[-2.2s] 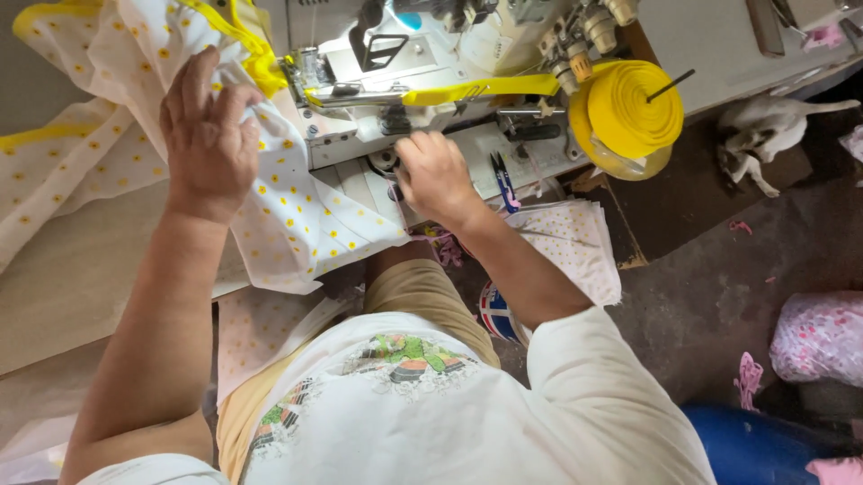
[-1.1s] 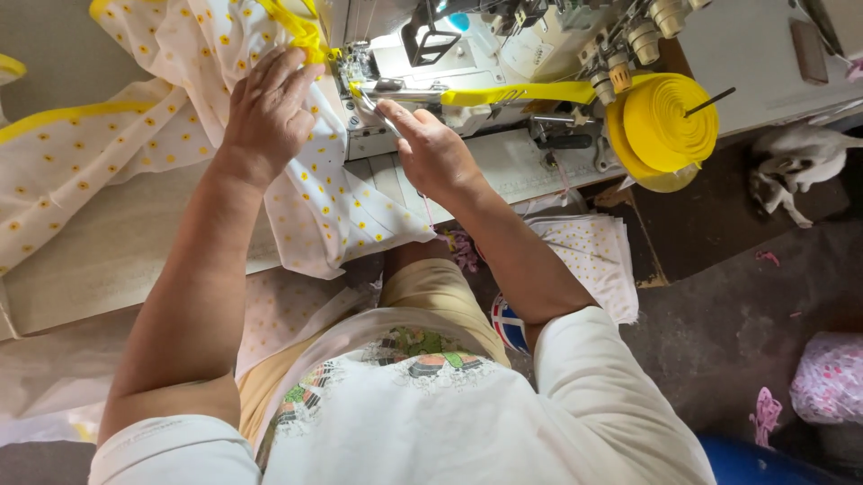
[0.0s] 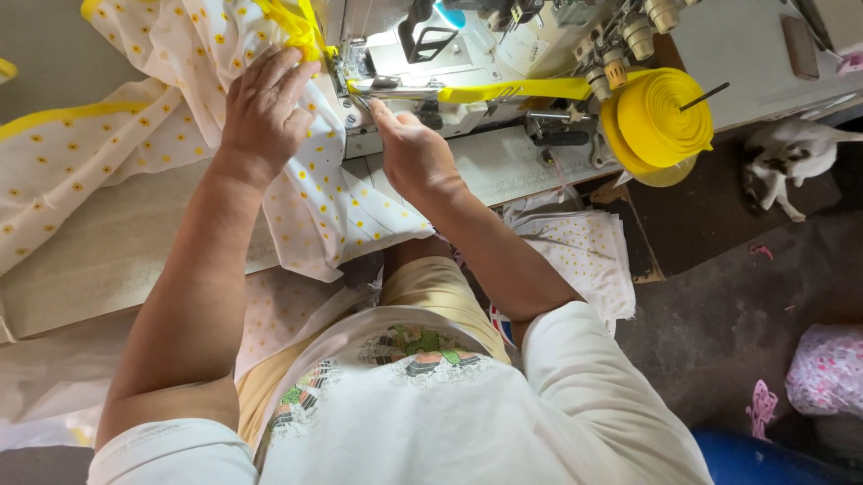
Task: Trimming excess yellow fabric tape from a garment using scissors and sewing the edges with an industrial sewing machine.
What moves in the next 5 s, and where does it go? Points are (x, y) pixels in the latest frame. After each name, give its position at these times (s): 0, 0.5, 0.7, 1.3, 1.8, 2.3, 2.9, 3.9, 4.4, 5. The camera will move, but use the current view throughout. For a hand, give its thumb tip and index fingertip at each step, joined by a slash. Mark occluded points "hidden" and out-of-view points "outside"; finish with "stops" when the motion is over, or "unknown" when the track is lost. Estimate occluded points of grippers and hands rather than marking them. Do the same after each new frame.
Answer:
metal tweezers: (360, 101) (517, 148) hidden hidden hidden hidden hidden hidden hidden hidden
yellow-dotted garment piece with yellow trim: (294, 168) (316, 167) (311, 166) (295, 157) (295, 177) (262, 124) (262, 103) (300, 121) (318, 155) (322, 143)
left hand: (302, 106)/(313, 64) (310, 107)/(300, 59) (291, 114)/(291, 119) (288, 59)/(292, 36) (301, 126)/(314, 118) (331, 150)/(330, 113) (353, 154)/(354, 115) (316, 245)/(335, 192) (308, 269)/(338, 231) (314, 246)/(342, 213)
right hand: (396, 147)/(379, 116) (527, 160)/(517, 140) (497, 146)/(487, 145) (334, 202)/(330, 209) (340, 188)/(333, 174) (350, 192)/(346, 186) (345, 199)/(338, 197) (358, 198)/(356, 192) (371, 207)/(358, 197) (385, 181)/(382, 184)

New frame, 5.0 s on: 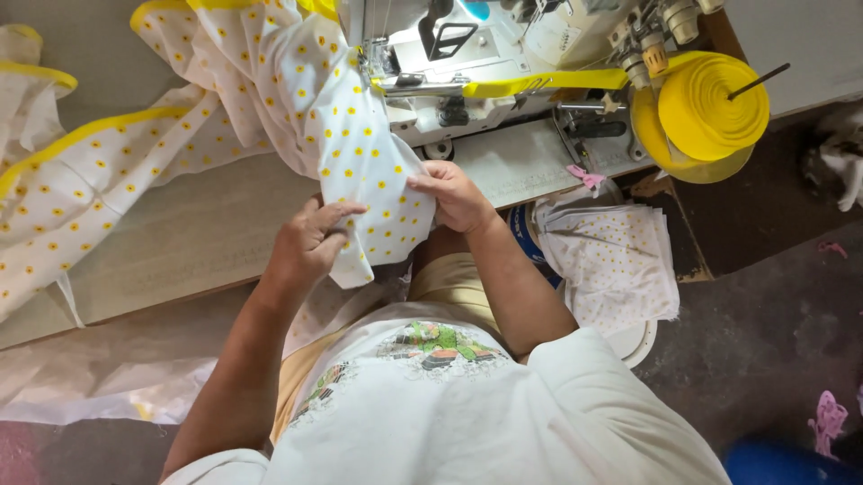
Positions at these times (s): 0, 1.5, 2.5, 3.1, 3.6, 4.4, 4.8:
yellow-dotted garment piece with yellow trim: (344, 141) (227, 60) (170, 211) stops
left hand: (337, 242)/(363, 211) (298, 87)/(269, 34) (170, 214)/(136, 194) (170, 210)/(145, 192) (162, 218)/(147, 200) (156, 222)/(144, 205) (189, 208)/(149, 184)
right hand: (407, 178)/(405, 181) (379, 178)/(380, 181) (286, 226)/(279, 228) stops

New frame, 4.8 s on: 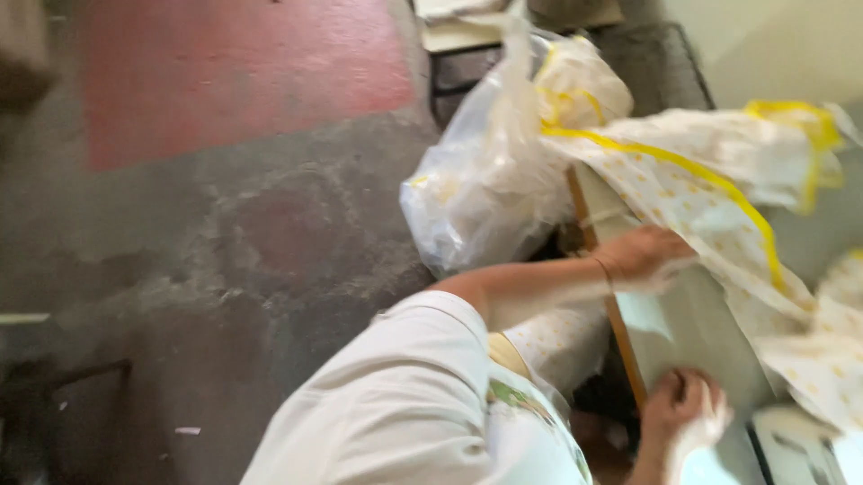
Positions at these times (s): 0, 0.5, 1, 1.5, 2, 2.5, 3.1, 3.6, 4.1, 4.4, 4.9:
yellow-dotted garment piece with yellow trim: (681, 202) (655, 180) (680, 177) (652, 147) (609, 126) (609, 126) hidden hidden hidden hidden hidden
yellow-dotted white fabric panel: (566, 344) (566, 344) (566, 344) (566, 344) (566, 344) (559, 370) (565, 377) (570, 369) (578, 377) (594, 398) (716, 422)
left hand: (672, 279)/(700, 255) (729, 259)/(751, 255) (603, 114)/(590, 99) (691, 178)/(692, 177) (706, 286)/(767, 285) (518, 328)/(521, 333) (533, 320)/(530, 326) (545, 344)/(547, 344) (561, 358)/(556, 360) (603, 385)/(612, 387) (695, 331)/(720, 340)
right hand: (678, 378)/(678, 371) (690, 376)/(683, 371) (690, 374)/(682, 373) (701, 377)/(694, 376) (700, 381)/(695, 380) (598, 417)/(594, 416) (580, 472)/(591, 445) (557, 401)/(562, 389) (556, 399)/(559, 394) (591, 433)/(591, 428) outside

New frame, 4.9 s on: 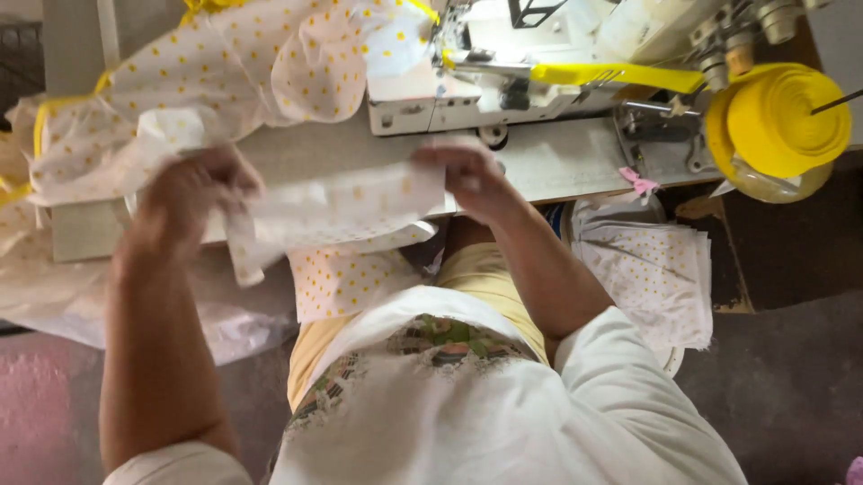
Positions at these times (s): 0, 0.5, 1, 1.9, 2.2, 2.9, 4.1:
yellow-dotted white fabric panel: (337, 209) (314, 136) (320, 135) (390, 126) (404, 135) (334, 130) (326, 133)
left hand: (235, 214)/(246, 193) (424, 118)/(434, 80) (447, 112)/(437, 64) (398, 178)/(403, 165) (374, 188)/(385, 183) (435, 110)/(448, 82) (433, 93)/(445, 67)
right hand: (432, 174)/(417, 158) (417, 144)/(416, 144) (439, 125)/(438, 135) (449, 128)/(449, 145) (467, 125)/(463, 137) (432, 119)/(434, 125) (435, 129)/(435, 143)

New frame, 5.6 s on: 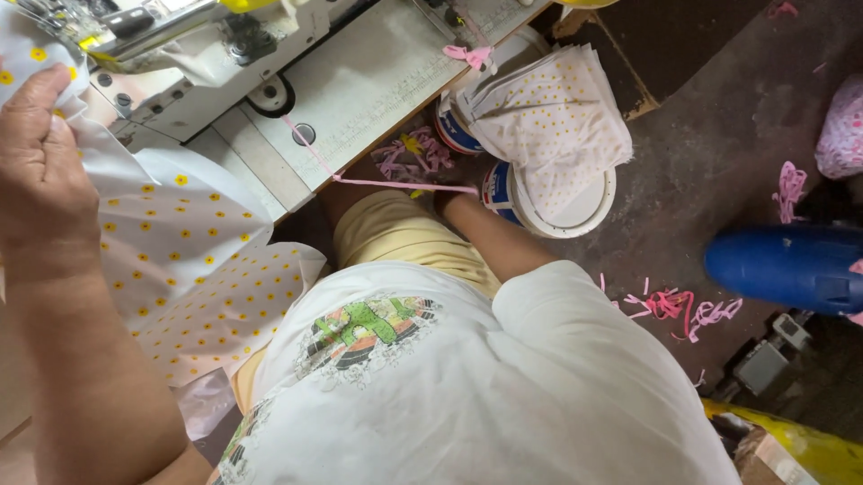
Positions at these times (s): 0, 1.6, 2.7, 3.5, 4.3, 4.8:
black thread snips: hidden hidden (290, 144) (61, 78) (178, 191) (127, 294)
yellow-dotted white fabric panel: (155, 222) hidden (142, 250) (153, 265) (237, 314) (202, 379)
pink fabric strip: (405, 185) (533, 255) (405, 194) (264, 162) (343, 229) (285, 274)
right hand: (441, 187)/(438, 176) (575, 136)/(557, 127) (318, 141)/(315, 153) (100, 103)/(96, 78) (201, 202)/(172, 179) (140, 294)/(113, 281)

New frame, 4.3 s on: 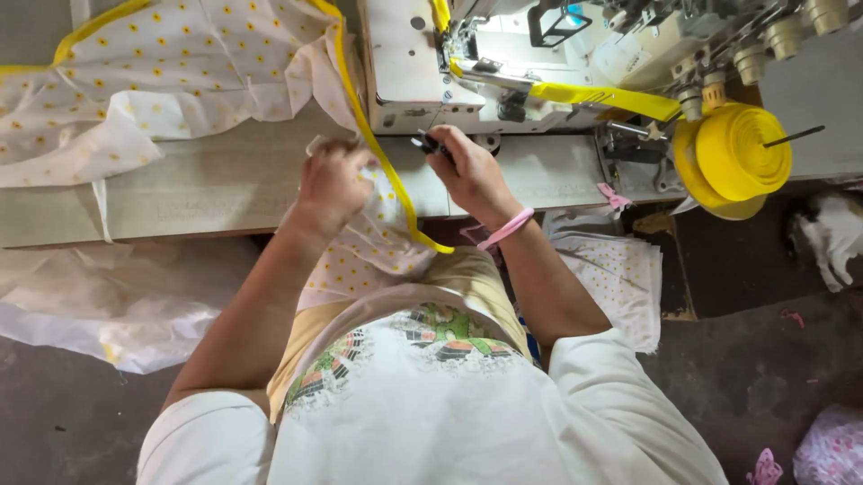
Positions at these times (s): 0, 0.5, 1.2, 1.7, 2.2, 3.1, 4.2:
black thread snips: (426, 143) (365, 176) (355, 217) (400, 189) (413, 201) (250, 32) (235, 31)
yellow-dotted white fabric panel: (361, 249) (355, 264) (349, 270) (323, 253) (305, 271) stops
pink fabric strip: (504, 230) (470, 228) (480, 241) (495, 245) (489, 259) (352, 130) (356, 137)
left hand: (365, 179)/(372, 164) (352, 245)/(351, 250) (355, 263)/(352, 277) (338, 275)/(334, 285) (236, 31)/(254, 20) outside outside
right hand: (432, 157)/(430, 134) (371, 182)/(366, 163) (367, 220)/(366, 212) (401, 203)/(391, 187) (399, 214)/(400, 198) (236, 40)/(254, 49) (229, 32)/(250, 61)

